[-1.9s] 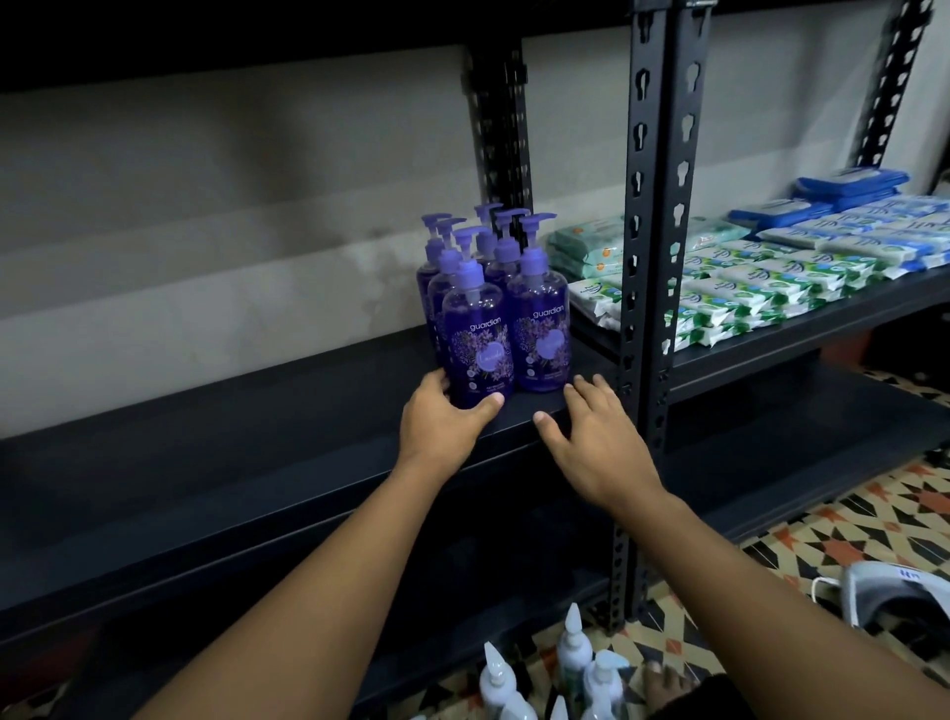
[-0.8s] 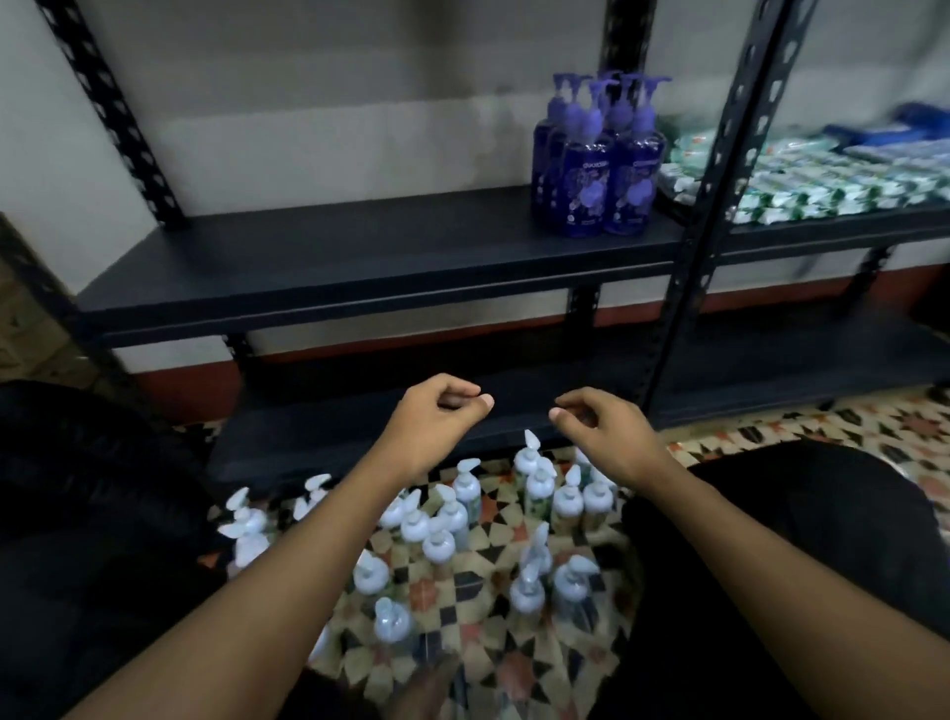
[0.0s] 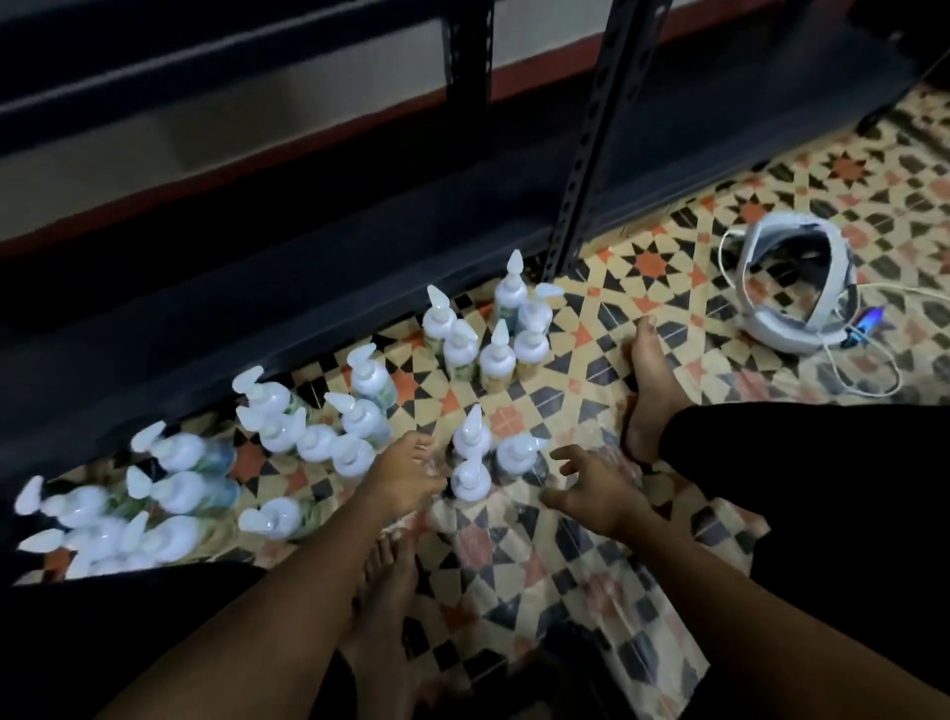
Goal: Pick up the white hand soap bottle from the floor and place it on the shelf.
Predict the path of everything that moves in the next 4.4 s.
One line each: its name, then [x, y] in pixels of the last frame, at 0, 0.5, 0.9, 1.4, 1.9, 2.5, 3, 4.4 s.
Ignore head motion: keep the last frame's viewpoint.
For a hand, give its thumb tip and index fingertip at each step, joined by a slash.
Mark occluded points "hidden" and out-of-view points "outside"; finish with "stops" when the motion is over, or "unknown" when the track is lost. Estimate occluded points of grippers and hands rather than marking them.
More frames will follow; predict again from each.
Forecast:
white soap bottle with orange label: [471, 482] [470, 481] [463, 484] [354, 362] hidden hidden outside outside
white soap bottle with blue label: [518, 456] [515, 457] [530, 446] [492, 311] hidden hidden outside outside
left hand: [457, 485]/[437, 452] [496, 502]/[469, 461] [489, 502]/[462, 476] [353, 360]/[321, 338] unknown
right hand: [537, 494]/[553, 455] [518, 486]/[532, 431] [521, 468]/[536, 445] [479, 306]/[499, 266] unknown

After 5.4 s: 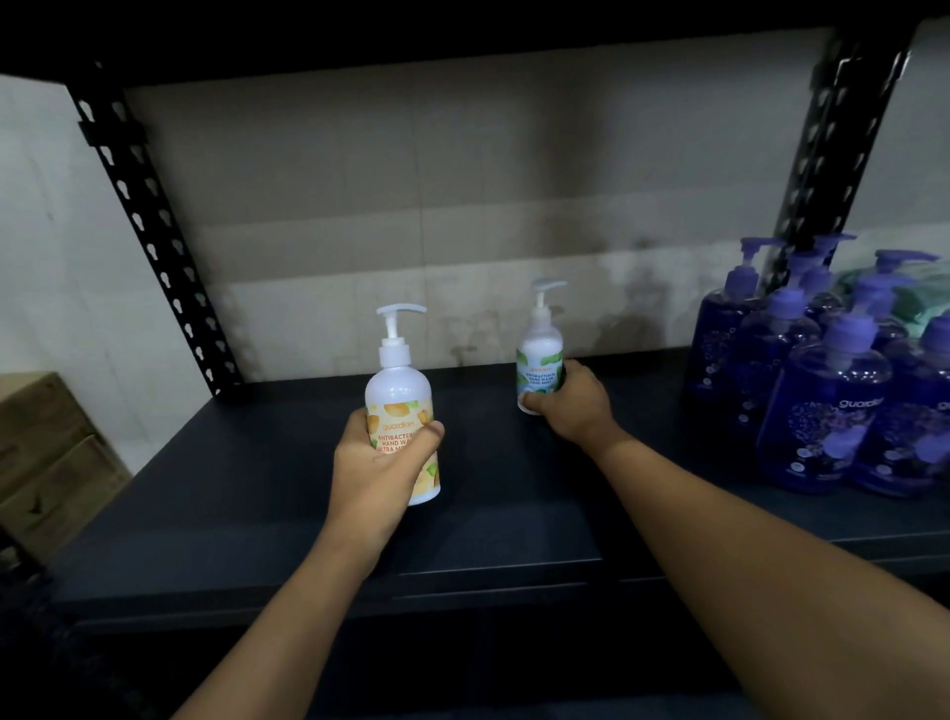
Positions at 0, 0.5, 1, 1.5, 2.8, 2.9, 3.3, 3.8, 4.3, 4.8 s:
white soap bottle with orange label: [402, 428] [384, 445] [362, 447] [371, 429] [407, 372] stops
left hand: [435, 424]/[412, 417] [421, 455]/[384, 426] [397, 462]/[366, 431] [396, 477]/[355, 446] [426, 415]/[379, 395] [423, 425]/[363, 400] [438, 551]/[402, 522] outside outside outside
right hand: [522, 404]/[547, 384] [479, 490]/[499, 431] [468, 496]/[493, 446] [468, 496]/[493, 448] [467, 494]/[492, 447] [469, 494]/[497, 452] [535, 620]/[549, 558] outside outside outside

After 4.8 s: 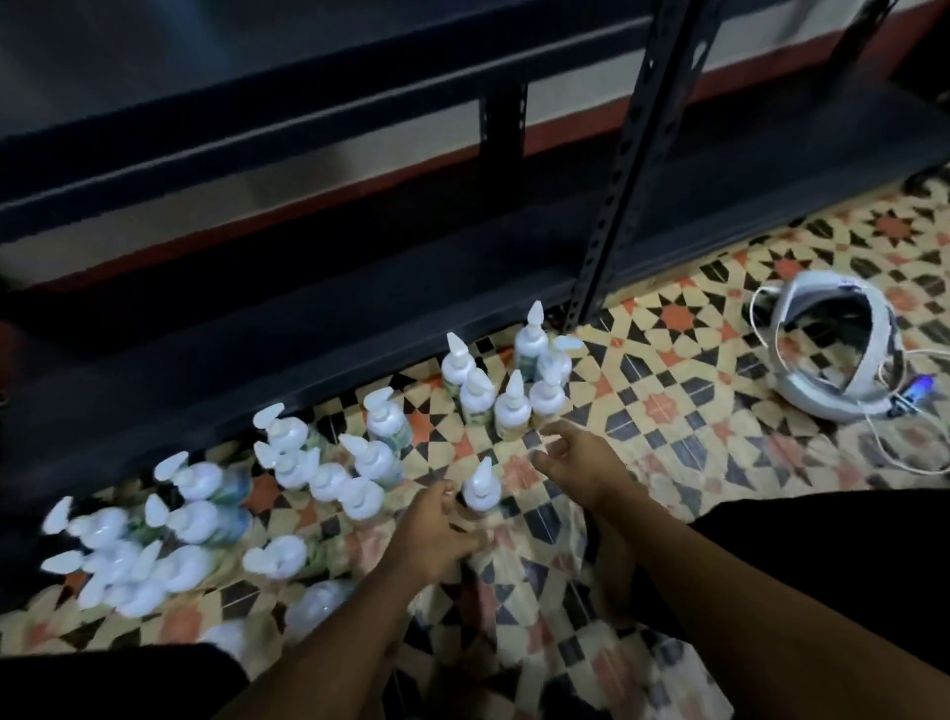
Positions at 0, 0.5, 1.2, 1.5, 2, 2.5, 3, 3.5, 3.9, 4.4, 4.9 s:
white soap bottle with green label: [481, 491] [483, 492] [399, 452] [247, 415] outside outside outside outside outside outside outside
white soap bottle with orange label: [512, 411] [512, 410] [515, 415] [413, 372] hidden outside outside outside outside outside outside
left hand: [485, 543]/[470, 502] [505, 503]/[485, 473] [406, 448]/[386, 426] [196, 401]/[217, 388] unknown
right hand: [530, 455]/[540, 438] [510, 434]/[521, 381] [503, 429]/[520, 399] [396, 382]/[422, 338] unknown

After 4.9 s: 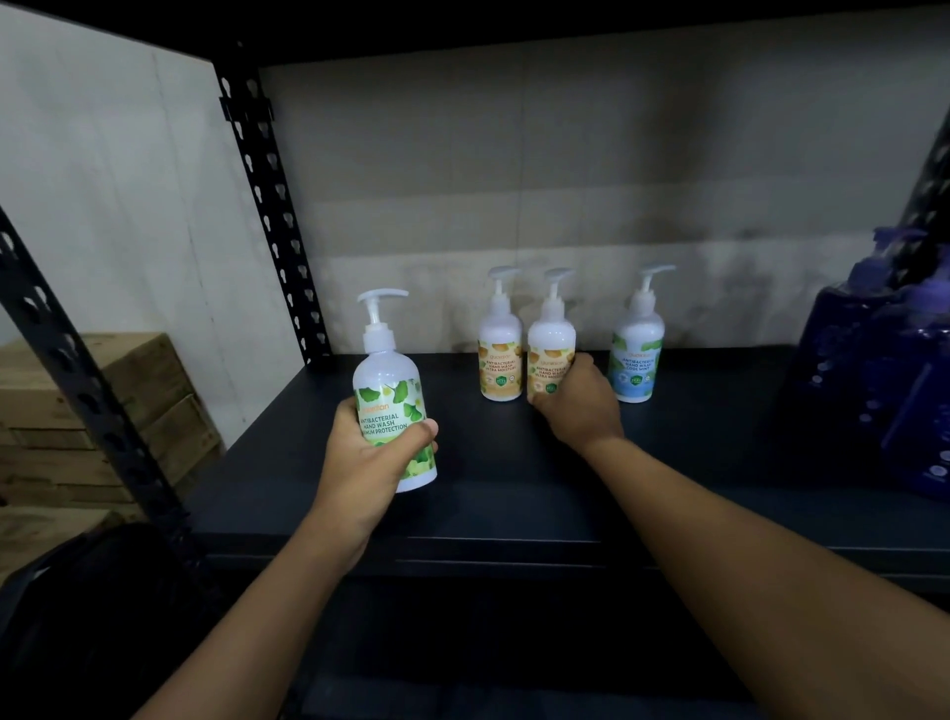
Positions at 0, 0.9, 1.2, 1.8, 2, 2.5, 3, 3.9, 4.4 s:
white soap bottle with green label: [393, 414] [385, 415] [358, 414] [338, 425] [340, 424] [358, 372] [361, 359] stops
left hand: [433, 427]/[399, 401] [434, 429]/[395, 400] [401, 432]/[373, 404] [381, 443]/[322, 408] [373, 466]/[327, 428] [381, 402]/[353, 389] [381, 382]/[355, 379] [385, 384]/[349, 376] [391, 423]/[334, 407]
right hand: [531, 395]/[567, 373] [524, 398]/[563, 372] [436, 472]/[455, 427] [430, 476]/[452, 435] [430, 477]/[452, 436] [430, 474]/[449, 434] [429, 475]/[450, 433] [431, 473]/[453, 436] [450, 487]/[471, 466]

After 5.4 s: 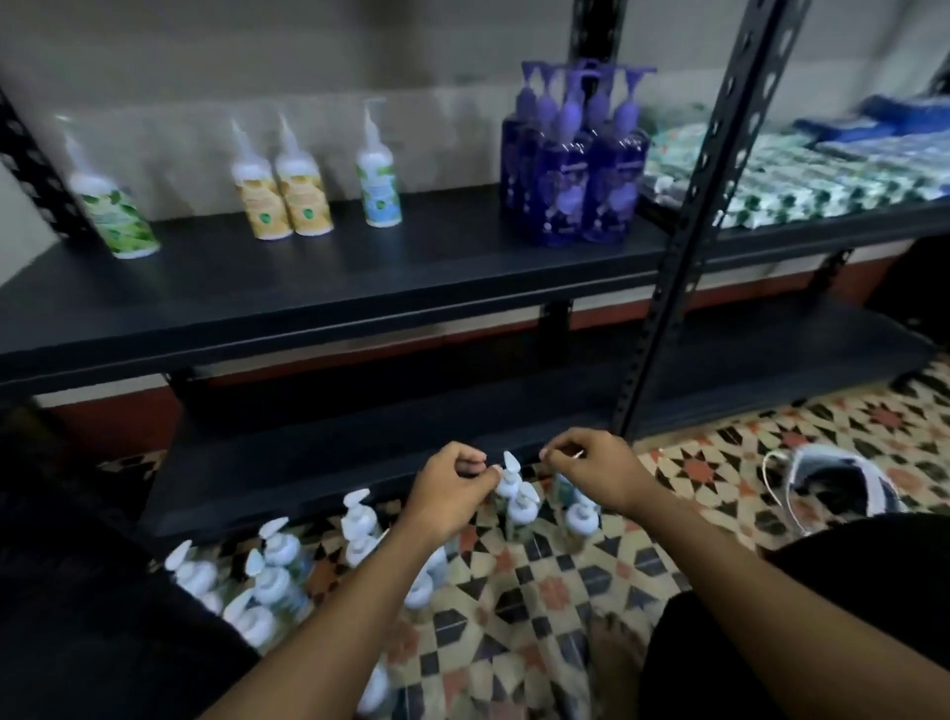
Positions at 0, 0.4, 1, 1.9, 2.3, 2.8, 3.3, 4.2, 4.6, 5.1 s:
white soap bottle with green label: [521, 512] [521, 512] [524, 507] [469, 427] [321, 379] [160, 322] [173, 300] [147, 241] [115, 236] [113, 242]
white soap bottle with orange label: [582, 523] [582, 523] [583, 517] [561, 429] [426, 336] [330, 279] [317, 268] [239, 212] [241, 222] [252, 214]
left hand: [499, 467]/[486, 465] [543, 528]/[519, 516] [548, 520]/[515, 505] [479, 416]/[461, 408] [324, 343]/[340, 352] [98, 245]/[199, 269] [196, 292]/[195, 285] [169, 230]/[144, 231] [139, 218]/[112, 224] [141, 228]/[104, 226]
right hand: [541, 452]/[544, 461] [580, 542]/[588, 563] [571, 532]/[590, 517] [555, 417]/[569, 411] [403, 301]/[414, 307] [301, 203]/[298, 247] [307, 242]/[293, 260] [216, 224]/[241, 190] [217, 255]/[250, 208] [241, 248]/[271, 222]

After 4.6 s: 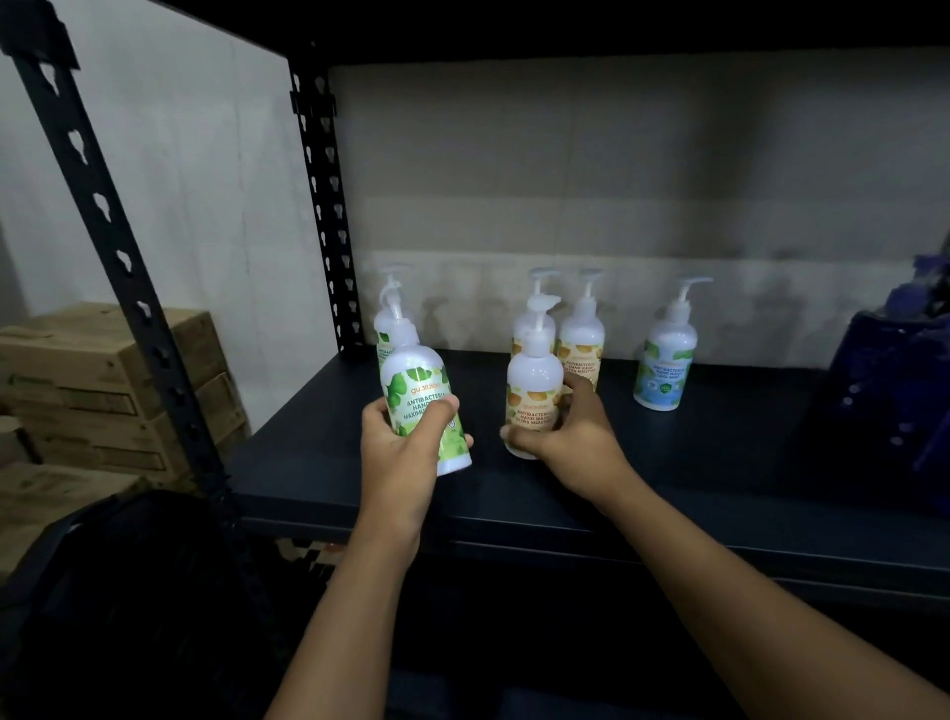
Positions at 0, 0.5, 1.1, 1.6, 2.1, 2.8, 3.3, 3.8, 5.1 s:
white soap bottle with green label: [422, 405] [419, 413] [430, 414] [431, 412] [452, 395] [441, 385] [444, 356] stops
white soap bottle with orange label: [533, 399] [531, 380] stops
left hand: [455, 397]/[421, 390] [453, 407]/[418, 395] [464, 410]/[429, 397] [465, 410]/[427, 395] [487, 403]/[456, 386] [468, 413]/[424, 399] [457, 375]/[426, 377] [463, 376]/[426, 384] [495, 475]/[460, 467]
right hand: [500, 432]/[539, 380] [511, 414]/[543, 387] [512, 405]/[544, 384] [507, 409]/[548, 384] [544, 450]/[573, 422] [543, 448]/[572, 426] [542, 449]/[571, 423] [542, 448]/[568, 426] [575, 522]/[586, 506]

